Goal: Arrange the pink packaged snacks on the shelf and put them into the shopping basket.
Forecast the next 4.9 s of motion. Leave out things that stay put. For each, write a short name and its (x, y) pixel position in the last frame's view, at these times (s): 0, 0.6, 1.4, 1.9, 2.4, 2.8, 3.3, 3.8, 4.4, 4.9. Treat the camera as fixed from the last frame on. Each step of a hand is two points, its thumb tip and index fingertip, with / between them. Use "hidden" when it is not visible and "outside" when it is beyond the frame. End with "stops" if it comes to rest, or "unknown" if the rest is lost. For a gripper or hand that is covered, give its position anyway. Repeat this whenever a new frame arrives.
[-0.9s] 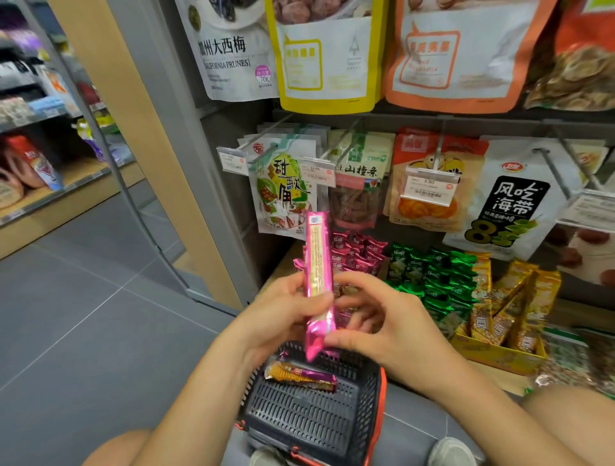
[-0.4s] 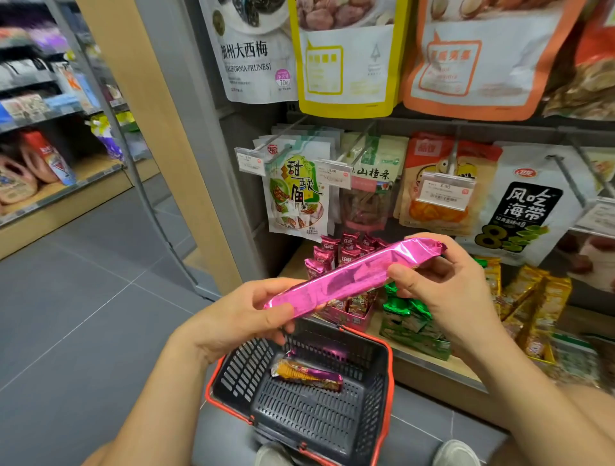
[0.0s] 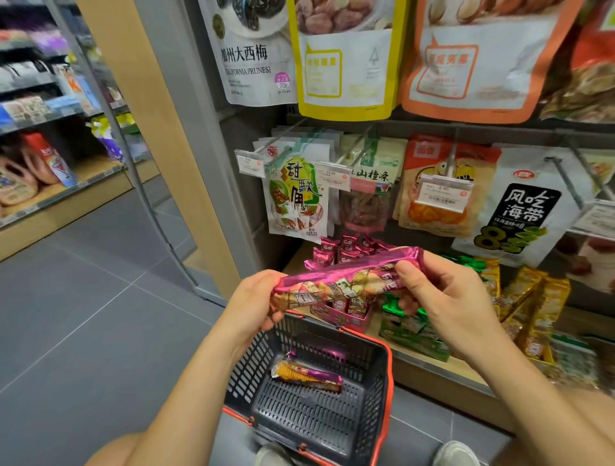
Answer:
pink foil snack pack: (346, 280) (368, 234) (331, 235) (336, 237) (336, 232) (328, 246) (339, 247) hidden hidden hidden
left hand: (278, 275)/(297, 288) (312, 245)/(317, 244) (330, 260)/(335, 254) (328, 258)/(330, 253) (341, 242)/(334, 225) (338, 252)/(334, 239) (344, 237)/(340, 232) (356, 255)/(357, 238) (336, 282)/(342, 242) (339, 284)/(348, 242)
right hand: (401, 263)/(384, 258) (384, 253)/(383, 230) (331, 223)/(329, 212) (339, 219)/(331, 213) (323, 234)/(331, 213) (343, 246)/(345, 241) (351, 246)/(344, 239) (355, 250)/(368, 238) (364, 270)/(382, 243) (411, 320)/(429, 277)

